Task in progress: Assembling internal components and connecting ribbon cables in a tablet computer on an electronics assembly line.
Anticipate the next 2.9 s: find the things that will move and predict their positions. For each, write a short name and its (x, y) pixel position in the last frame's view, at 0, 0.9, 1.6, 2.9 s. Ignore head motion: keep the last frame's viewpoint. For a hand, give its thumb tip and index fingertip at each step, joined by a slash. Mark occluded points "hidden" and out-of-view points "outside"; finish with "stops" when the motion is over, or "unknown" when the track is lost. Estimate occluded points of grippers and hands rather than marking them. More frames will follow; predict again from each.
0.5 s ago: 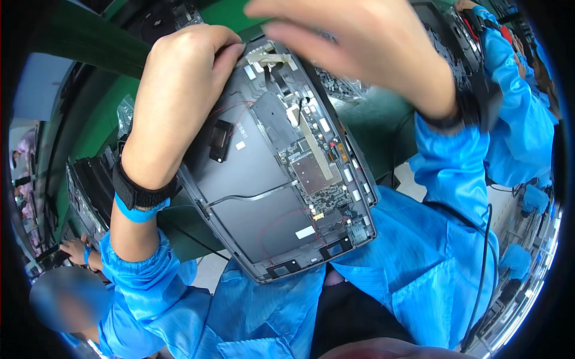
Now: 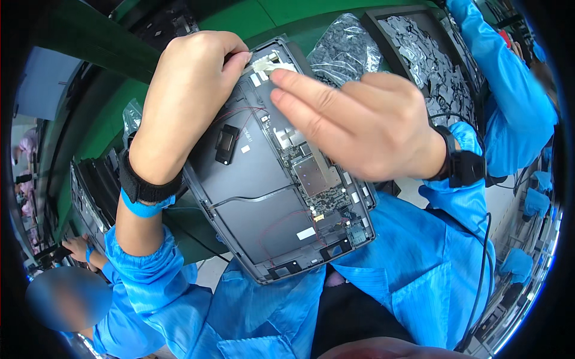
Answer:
open tablet chassis with circuit board: (277, 166) (277, 166) (277, 166) (256, 126)
small gray cover plate: hidden (274, 58) (277, 58) outside
left hand: (241, 55)/(237, 47) (248, 57)/(241, 56) (186, 162)/(157, 126) (191, 196)/(175, 151)
right hand: (322, 119)/(295, 95) (306, 94)/(290, 74) (303, 66)/(296, 23) (348, 92)/(316, 44)

